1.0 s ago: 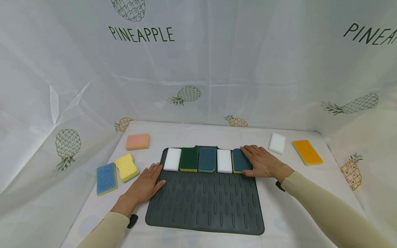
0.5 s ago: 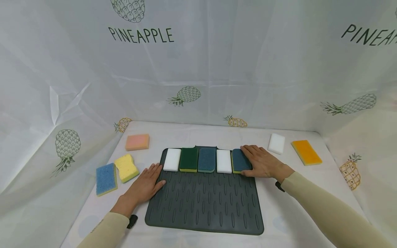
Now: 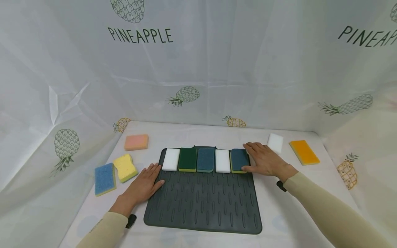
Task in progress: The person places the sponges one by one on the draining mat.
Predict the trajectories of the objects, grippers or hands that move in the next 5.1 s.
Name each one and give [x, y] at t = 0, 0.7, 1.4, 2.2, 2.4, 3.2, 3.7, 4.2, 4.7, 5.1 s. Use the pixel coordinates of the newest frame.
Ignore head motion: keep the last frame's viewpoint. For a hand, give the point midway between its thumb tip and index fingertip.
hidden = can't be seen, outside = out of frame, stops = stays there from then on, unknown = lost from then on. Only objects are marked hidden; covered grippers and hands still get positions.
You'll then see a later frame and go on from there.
white sponge: [275, 143] [275, 143] [274, 143] [275, 143] [275, 143] [271, 142] [247, 150] [201, 173] [166, 193] [164, 196]
right hand: [246, 157] [276, 141] [284, 144] [284, 145] [283, 146] [279, 146] [255, 153] [205, 174] [167, 196] [164, 198]

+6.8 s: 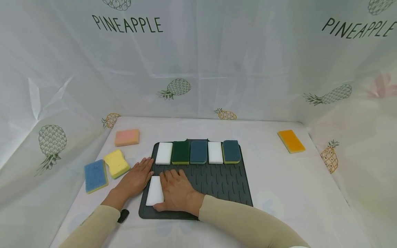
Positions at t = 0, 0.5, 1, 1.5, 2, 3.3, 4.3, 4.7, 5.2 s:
orange sponge: [291, 141] [291, 141] [291, 141] [292, 142] [295, 141] [295, 141] [250, 140] [220, 151] [191, 175]
right hand: [157, 191] [193, 158] [252, 138] [296, 141] [302, 143] [303, 145] [256, 142] [225, 152] [193, 176]

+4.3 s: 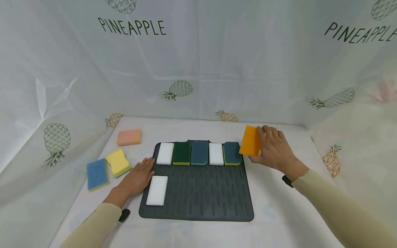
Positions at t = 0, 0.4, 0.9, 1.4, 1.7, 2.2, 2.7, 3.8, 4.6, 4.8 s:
orange sponge: [251, 141] [221, 152] [192, 175] [179, 188] [179, 190] stops
right hand: [257, 144] [226, 154] [193, 177] [180, 190] [180, 191] [178, 191] [177, 192] [247, 164] [245, 174] [245, 174]

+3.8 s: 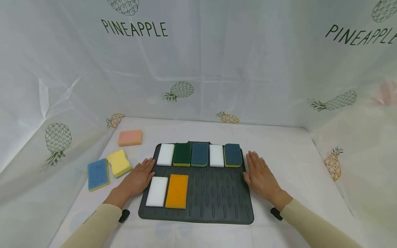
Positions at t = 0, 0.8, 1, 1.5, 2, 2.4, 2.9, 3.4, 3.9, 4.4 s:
pink sponge: [130, 138] [130, 138] [130, 138] [130, 138] [133, 137] [134, 135] [140, 131] [142, 130] [142, 130] [147, 130]
right hand: [248, 166] [245, 175] stops

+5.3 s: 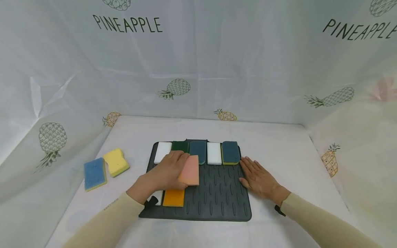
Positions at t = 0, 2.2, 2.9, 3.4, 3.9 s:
pink sponge: [189, 170] [197, 190] stops
left hand: [188, 171] [198, 192] [190, 178] [148, 161] [113, 161]

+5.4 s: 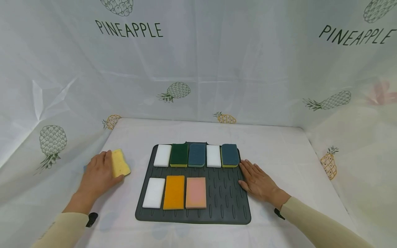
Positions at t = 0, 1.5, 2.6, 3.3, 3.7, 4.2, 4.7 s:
yellow sponge: [119, 163] [172, 158] [219, 192] stops
left hand: [111, 166] [170, 160] [221, 194] stops

